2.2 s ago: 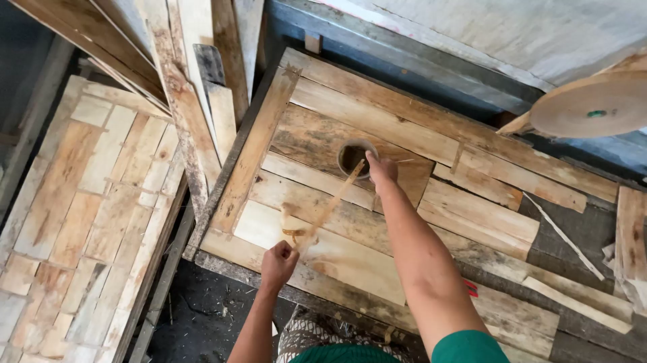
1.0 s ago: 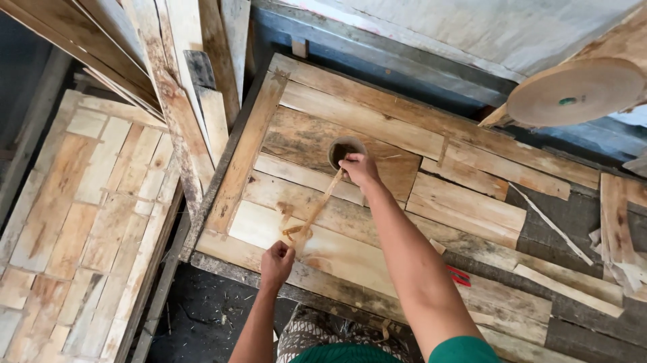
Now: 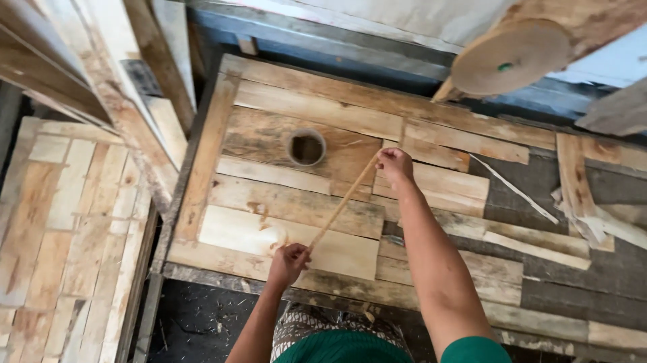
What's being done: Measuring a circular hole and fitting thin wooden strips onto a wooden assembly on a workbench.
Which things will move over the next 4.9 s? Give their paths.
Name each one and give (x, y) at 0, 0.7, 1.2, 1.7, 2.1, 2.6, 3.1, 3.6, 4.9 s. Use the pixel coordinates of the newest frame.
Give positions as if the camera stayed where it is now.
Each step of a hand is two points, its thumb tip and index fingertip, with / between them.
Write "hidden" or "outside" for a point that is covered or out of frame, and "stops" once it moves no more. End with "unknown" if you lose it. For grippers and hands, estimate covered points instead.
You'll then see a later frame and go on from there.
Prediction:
brown paper tape strip: (339, 208) (372, 203) stops
left hand: (308, 251)/(309, 254) (350, 252)/(349, 253) (356, 249)/(353, 253) (352, 249)/(352, 252) (355, 247)/(355, 251) (353, 251)/(353, 253) (354, 249)/(353, 252) (354, 249)/(352, 254) (359, 248)/(354, 251)
right hand: (379, 153)/(378, 153) (400, 145)/(402, 145) (385, 142)/(387, 141) (384, 141)/(387, 140) (382, 142)/(386, 142) (382, 142)/(386, 141) (381, 142)/(386, 140) stops

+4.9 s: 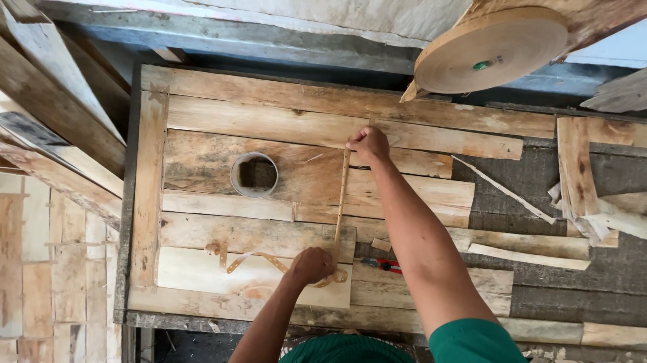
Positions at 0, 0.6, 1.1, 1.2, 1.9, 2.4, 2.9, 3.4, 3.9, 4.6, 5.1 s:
right hand: (347, 146)/(357, 143) (348, 146)/(358, 142) (348, 139)/(359, 142) (347, 139)/(359, 142) (346, 153)/(360, 142) (359, 141)/(363, 140) (358, 138)/(359, 139) (345, 150)/(359, 142) (344, 154)/(357, 143) (341, 167)/(353, 147) (341, 171)/(351, 148)

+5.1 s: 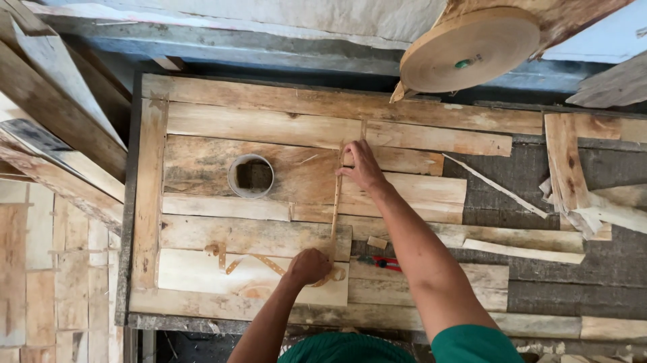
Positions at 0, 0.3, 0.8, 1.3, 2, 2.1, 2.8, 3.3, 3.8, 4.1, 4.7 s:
left hand: (322, 269)/(319, 270) (329, 268)/(319, 268) (321, 248)/(322, 249) (325, 184)/(338, 165) (331, 184)/(340, 162) (331, 185)/(338, 163) (329, 183)/(340, 157) (332, 178)/(339, 155) (333, 182)/(339, 157) stops
right hand: (336, 173)/(345, 150) (336, 176)/(344, 150) (336, 176)/(344, 148) (337, 174)/(343, 148) (342, 170)/(344, 150) (344, 168)/(345, 150) (352, 175)/(354, 159) (352, 177)/(351, 159) (353, 145)/(357, 142) (341, 150)/(359, 144) (340, 150)/(358, 143)

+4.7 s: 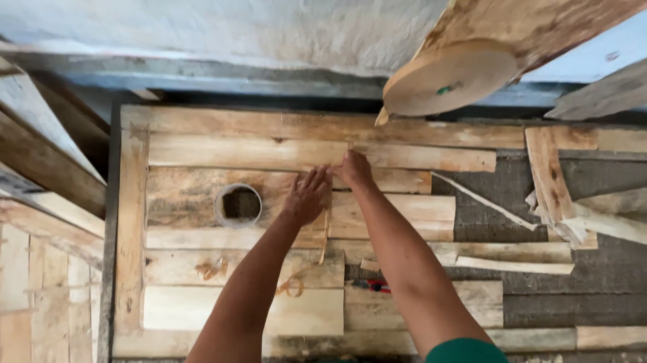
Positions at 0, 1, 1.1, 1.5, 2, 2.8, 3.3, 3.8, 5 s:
left hand: (324, 207)/(327, 177) (325, 208)/(330, 174) (323, 207)/(332, 175) (325, 207)/(333, 176) (326, 207)/(333, 177) (323, 208)/(332, 177) (322, 208)/(332, 176) (321, 198)/(325, 173) (317, 278)/(307, 268)
right hand: (327, 173)/(345, 165) (331, 156)/(345, 163) (332, 157)/(345, 162) (345, 189)/(349, 192) (327, 202)/(340, 203) (325, 212)/(341, 205) (325, 217)/(341, 205) stops

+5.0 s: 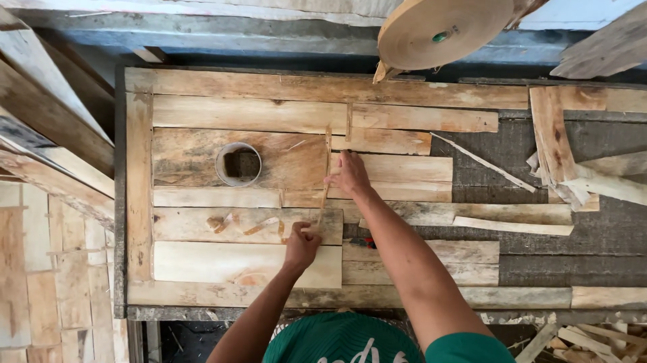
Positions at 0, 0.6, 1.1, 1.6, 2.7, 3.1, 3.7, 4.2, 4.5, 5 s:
left hand: (318, 236)/(308, 227) (321, 243)/(318, 242) stops
right hand: (325, 180)/(341, 163) (323, 182)/(341, 165) (324, 187)/(340, 165) (323, 192)/(338, 166) (326, 186)/(336, 171) (335, 192)/(339, 189) (324, 197)/(340, 192) (321, 208)/(337, 195) (319, 212)/(336, 196) (319, 216)/(334, 196)

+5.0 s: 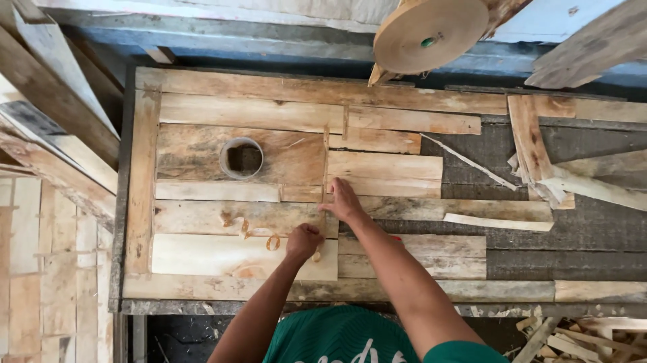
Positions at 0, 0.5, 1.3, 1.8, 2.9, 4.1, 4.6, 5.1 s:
brown paper tape strip: (323, 205) (324, 205) (302, 223) (271, 209) (261, 191) (260, 195) (255, 199) (253, 205)
left hand: (321, 236)/(315, 234) (323, 231)/(322, 236) (333, 232)/(330, 233) (312, 191)/(306, 186) (302, 157)/(294, 153) (295, 158)/(291, 158) (278, 164)/(282, 169) (280, 167)/(283, 171)
right hand: (318, 208)/(333, 189) (320, 209)/(334, 189) (320, 201)/(334, 188) (328, 183)/(328, 181) (297, 123)/(299, 96) (304, 113)/(303, 93) (295, 152)/(294, 131) (293, 155)/(293, 133)

